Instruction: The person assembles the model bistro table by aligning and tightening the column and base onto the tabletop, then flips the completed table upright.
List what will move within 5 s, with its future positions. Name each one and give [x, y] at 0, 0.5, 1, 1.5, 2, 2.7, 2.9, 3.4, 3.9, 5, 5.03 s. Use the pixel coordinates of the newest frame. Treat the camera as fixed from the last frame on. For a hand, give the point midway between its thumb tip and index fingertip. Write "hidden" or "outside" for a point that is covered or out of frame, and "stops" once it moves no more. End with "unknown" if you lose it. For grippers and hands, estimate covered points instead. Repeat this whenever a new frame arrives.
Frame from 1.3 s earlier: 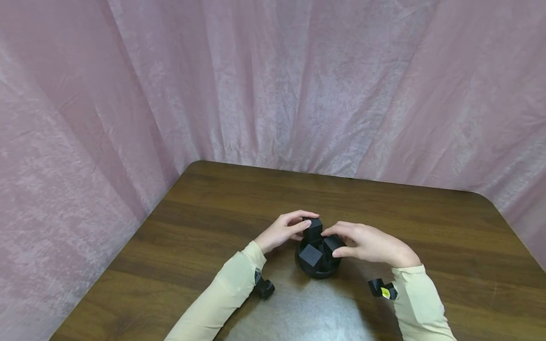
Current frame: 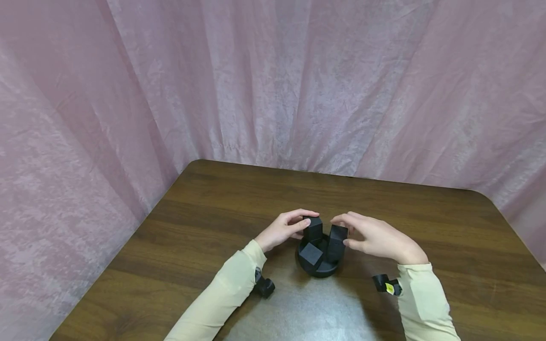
black round model tabletop with attached legs: [318, 259] [319, 258] [318, 258] [319, 256] [321, 249] [320, 250] [320, 250] [321, 250] [320, 240] [316, 227] [316, 227]
black block-shaped table leg: [337, 242] [339, 245] [339, 246] [340, 244] [341, 236] [341, 235] [341, 234] [340, 232] [339, 220] hidden hidden
left hand: [311, 218] [312, 218] [311, 217] [311, 217] [310, 214] [300, 249] [300, 254] [300, 255] [301, 240] [302, 214] [302, 213]
right hand: [334, 233] [340, 240] [334, 241] [338, 240] [339, 228] [340, 258] [336, 265] [335, 265] [335, 249] [329, 225] [329, 223]

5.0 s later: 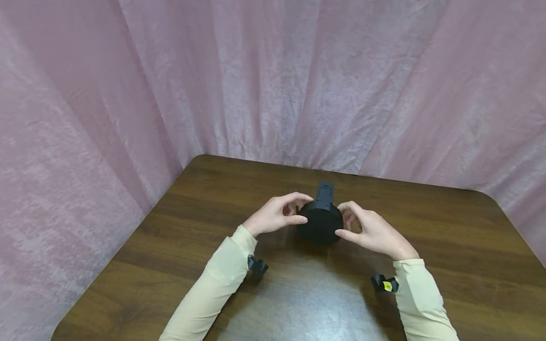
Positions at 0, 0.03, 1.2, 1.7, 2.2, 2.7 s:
black round model tabletop with attached legs: [321, 223] [321, 223] [321, 226] [324, 229] [329, 223] [333, 221]
left hand: [307, 210] [307, 209] [310, 207] [312, 214] [318, 213] [320, 210]
right hand: [333, 222] [334, 219] [331, 213] [330, 221] [337, 215] [341, 213]

